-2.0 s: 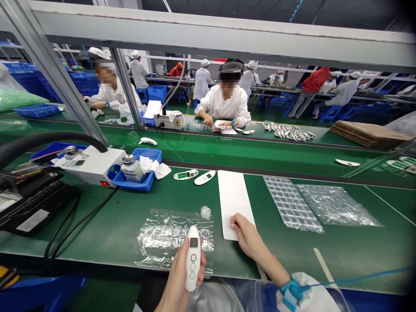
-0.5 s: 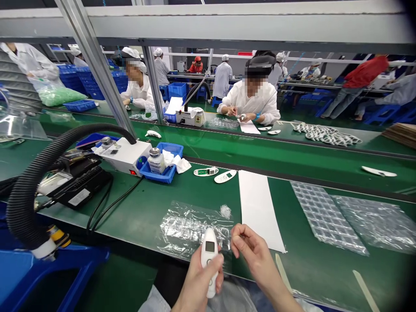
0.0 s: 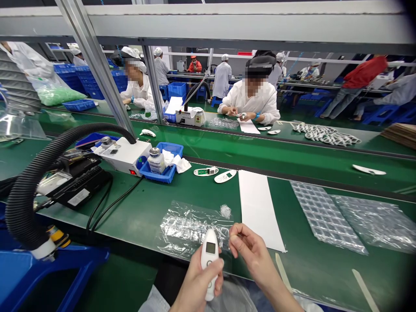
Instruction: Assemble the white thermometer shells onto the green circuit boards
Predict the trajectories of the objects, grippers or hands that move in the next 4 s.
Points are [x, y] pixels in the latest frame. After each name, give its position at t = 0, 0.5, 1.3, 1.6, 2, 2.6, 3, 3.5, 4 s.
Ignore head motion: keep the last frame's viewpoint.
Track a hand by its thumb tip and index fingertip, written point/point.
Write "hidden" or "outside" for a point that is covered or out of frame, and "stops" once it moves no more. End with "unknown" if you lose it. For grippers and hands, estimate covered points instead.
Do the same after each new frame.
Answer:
white thermometer body: [210, 263] [208, 262] [191, 253] [174, 248] [145, 241] [153, 249] [157, 252] [156, 249] [151, 246]
white thermometer front shell: [210, 259] [208, 256] [191, 251] [174, 246] [145, 240] [153, 248] [157, 251] [156, 247] [151, 244]
white wiping cloth: [176, 161] [176, 161] [176, 161] [176, 161] [176, 164] [152, 225] [162, 224] [176, 219] [177, 229]
left hand: [221, 253]/[219, 252] [217, 246]/[217, 252] [207, 247]/[202, 244] [189, 243]/[185, 238] [162, 232]/[158, 229] [170, 245]/[166, 235] [172, 249]/[169, 239] [173, 248]/[168, 240] [168, 247]/[163, 240]
right hand: [230, 232]/[233, 241] [229, 232]/[231, 241] [212, 240]/[218, 250] [190, 237]/[197, 246] [173, 157]/[176, 161] [144, 234]/[143, 243] [156, 233]/[162, 241] [168, 209]/[173, 214] [169, 222]/[170, 231]

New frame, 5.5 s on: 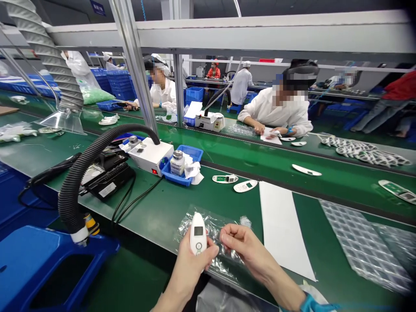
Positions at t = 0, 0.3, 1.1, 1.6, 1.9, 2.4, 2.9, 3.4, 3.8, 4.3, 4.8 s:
white thermometer body: [199, 240] [208, 241] [226, 253] [225, 253] [225, 253] [224, 253] [224, 257] [230, 263] [227, 258] [227, 260] [244, 299]
white thermometer front shell: [199, 239] [208, 241] [227, 252] [225, 250] [226, 250] [225, 251] [224, 257] [230, 261] [227, 257] [227, 259] [244, 295]
left hand: [220, 245]/[208, 235] [229, 245]/[217, 236] [243, 254]/[230, 237] [236, 248]/[220, 234] [235, 248]/[224, 233] [234, 246]/[223, 235] [225, 241]/[230, 247] [223, 240]/[237, 264] [219, 236]/[234, 256] [219, 237]/[235, 256] [234, 265]/[253, 290]
right hand: [220, 234]/[223, 242] [230, 233]/[233, 245] [233, 235]/[231, 247] [234, 234]/[232, 245] [233, 234]/[231, 245] [231, 233]/[230, 245] [232, 235]/[226, 227] [225, 238]/[224, 234] [229, 234]/[219, 225] [238, 247]/[222, 223] [247, 256]/[233, 250]

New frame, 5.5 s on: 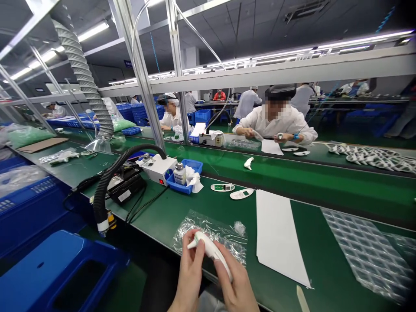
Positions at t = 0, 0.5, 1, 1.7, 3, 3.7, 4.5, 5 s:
white thermometer body: [211, 251] [207, 253] [202, 254] [215, 236] [203, 250] [176, 268] [152, 273] [138, 290]
white thermometer front shell: [215, 248] hidden hidden [217, 231] [208, 221] [181, 228] [165, 240] [157, 251]
white wiping cloth: [194, 179] [194, 179] [194, 179] [194, 179] [194, 179] [194, 179] [191, 171] [175, 166]

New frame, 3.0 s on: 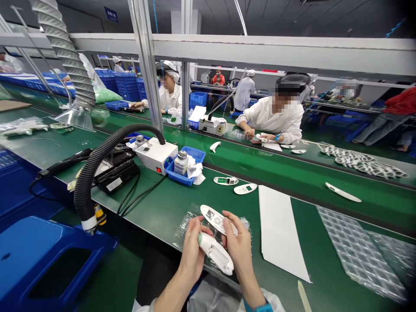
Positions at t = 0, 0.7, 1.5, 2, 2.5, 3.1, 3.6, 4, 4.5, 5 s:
white thermometer body: [215, 253] [187, 277] [157, 283] [142, 307] outside outside [153, 311] outside outside [155, 311]
white thermometer front shell: [218, 220] [190, 230] [170, 243] [163, 257] [166, 270] [172, 268] [176, 264] [177, 261] [181, 267] [177, 263]
white wiping cloth: [196, 172] [196, 172] [197, 162] [182, 155] [168, 242] [176, 239] [180, 236] [193, 237] [188, 233] [212, 186]
left hand: [201, 218]/[204, 218] [192, 231]/[194, 238] [168, 238]/[175, 241] [160, 252]/[167, 259] [165, 258]/[166, 270] [170, 258]/[172, 269] [175, 254]/[174, 266] [177, 255]/[177, 268] [180, 257]/[180, 269] [176, 255]/[179, 268]
right hand: [222, 218]/[220, 214] [197, 239]/[196, 221] [194, 150]/[197, 153] [180, 159]/[178, 158] [165, 252]/[153, 257] [173, 248]/[164, 255] [177, 246]/[167, 255] [189, 233]/[186, 245] [186, 251]/[172, 256] [213, 171]/[207, 167]

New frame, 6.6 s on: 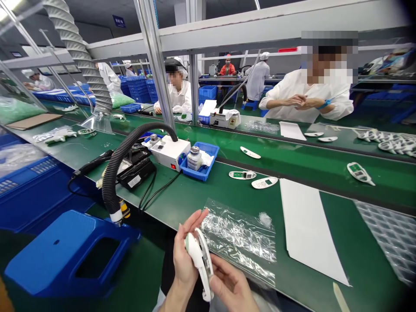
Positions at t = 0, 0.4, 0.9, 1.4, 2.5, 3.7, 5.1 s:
white thermometer body: [198, 263] [195, 263] [190, 268] [189, 267] [202, 263] [210, 255] [255, 257]
white thermometer front shell: [205, 257] [201, 260] [195, 266] [193, 270] [202, 261] [210, 253] [255, 255]
left hand: [181, 224]/[199, 213] [181, 226]/[203, 228] [184, 225]/[202, 238] [184, 230]/[198, 230] [218, 256]/[221, 247] [218, 239]/[219, 234] [242, 235]/[245, 238]
right hand: [212, 280]/[202, 256] [209, 283]/[198, 259] [203, 282]/[192, 260] unknown

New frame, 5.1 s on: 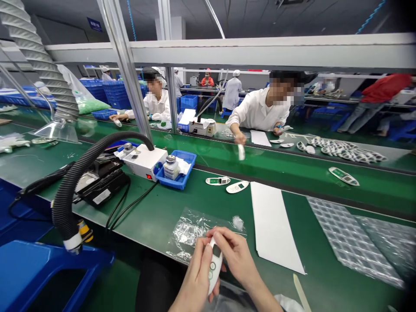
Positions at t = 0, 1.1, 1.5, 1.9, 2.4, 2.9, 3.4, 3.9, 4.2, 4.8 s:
white thermometer body: [214, 265] [223, 267] [226, 272] [230, 269] [245, 198] [264, 158] [259, 155] stops
white thermometer front shell: [214, 263] [224, 265] [228, 270] [231, 267] [245, 197] [265, 158] [260, 155] stops
thermometer body with green circuit board: [218, 180] [218, 180] [218, 180] [218, 180] [218, 180] [225, 178] [224, 206] [218, 219] [213, 230] [216, 234]
left hand: [211, 243]/[216, 245] [214, 244]/[217, 244] [226, 263]/[223, 246] [229, 280]/[229, 250] [215, 215]/[213, 209] [221, 181]/[224, 178] [233, 206]/[230, 205] [227, 226]/[225, 225] [222, 230]/[219, 228] [224, 242]/[222, 239]
right hand: [214, 233]/[207, 236] [223, 236]/[216, 241] [224, 234]/[222, 242] [230, 230]/[224, 235] [250, 205]/[246, 201] [260, 164]/[261, 162] [239, 200]/[236, 196] [231, 223]/[230, 231] [234, 216]/[233, 219] [229, 234]/[223, 240]

